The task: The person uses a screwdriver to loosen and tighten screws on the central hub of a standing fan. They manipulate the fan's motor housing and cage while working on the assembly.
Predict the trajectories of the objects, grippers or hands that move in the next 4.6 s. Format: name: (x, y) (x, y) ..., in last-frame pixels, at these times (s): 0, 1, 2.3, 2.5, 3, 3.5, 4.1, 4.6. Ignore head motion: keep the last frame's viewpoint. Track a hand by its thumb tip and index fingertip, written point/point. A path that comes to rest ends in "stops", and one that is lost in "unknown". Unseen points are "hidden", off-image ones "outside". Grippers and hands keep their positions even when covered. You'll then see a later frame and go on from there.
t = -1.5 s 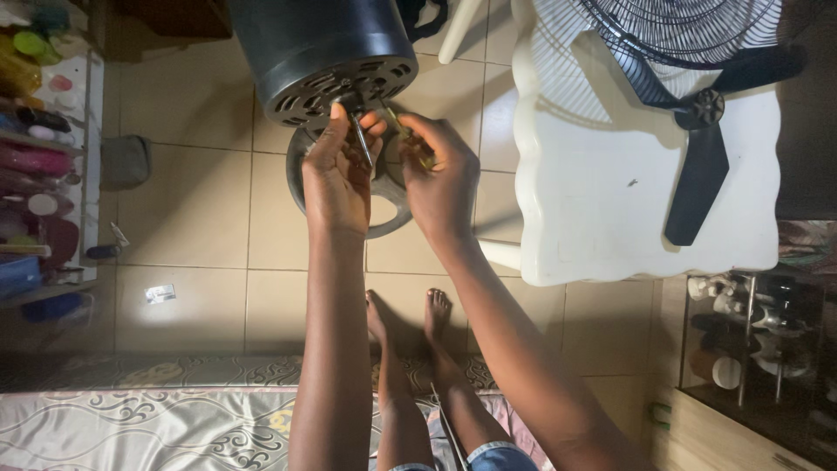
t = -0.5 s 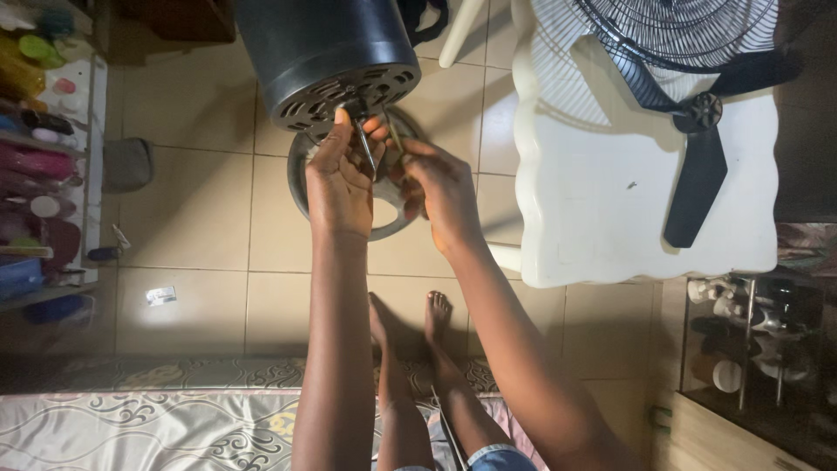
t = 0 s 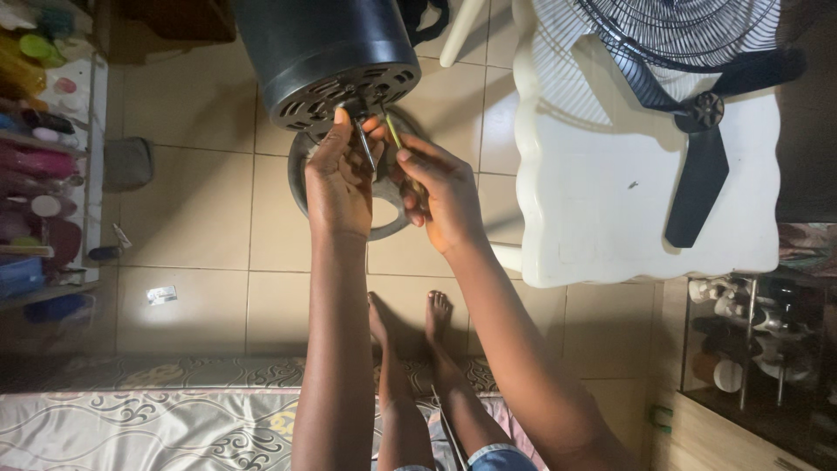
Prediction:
small yellow-green screwdriver: (398, 140) (416, 134) (398, 137) (396, 138) (393, 137) (401, 137) (402, 134) (448, 131)
right hand: (404, 158)/(398, 141) (410, 147)/(414, 118) (398, 156)/(397, 144) (399, 157)/(397, 147) (395, 157)/(397, 139) (409, 161)/(408, 129) (406, 158)/(408, 130) (402, 131)/(402, 132)

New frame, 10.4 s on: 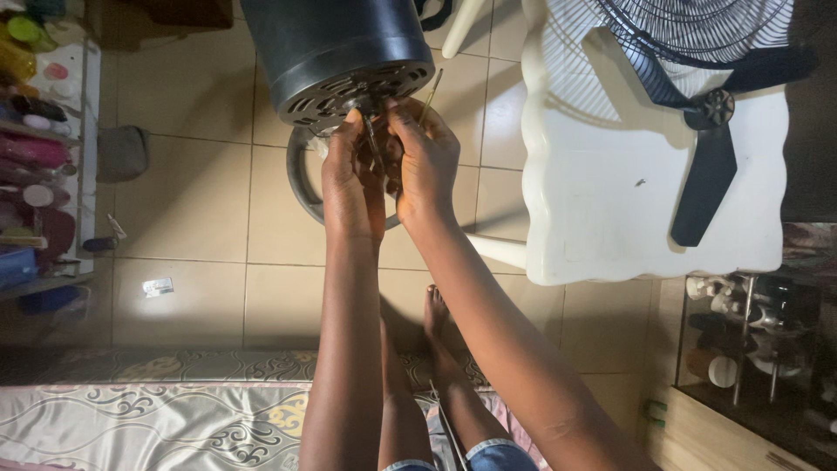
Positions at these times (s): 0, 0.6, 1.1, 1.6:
small yellow-green screwdriver: (426, 106) (497, 203) (484, 333) (524, 347)
black standing fan motor housing: (340, 56) (343, 66) (361, 71) (312, 42)
left hand: (350, 119)/(370, 115) (351, 124)/(371, 109) (349, 119)/(373, 120) (461, 255)/(472, 250)
right hand: (393, 105)/(393, 105) (475, 198)/(476, 201) (469, 337)/(468, 340) (530, 324)/(525, 319)

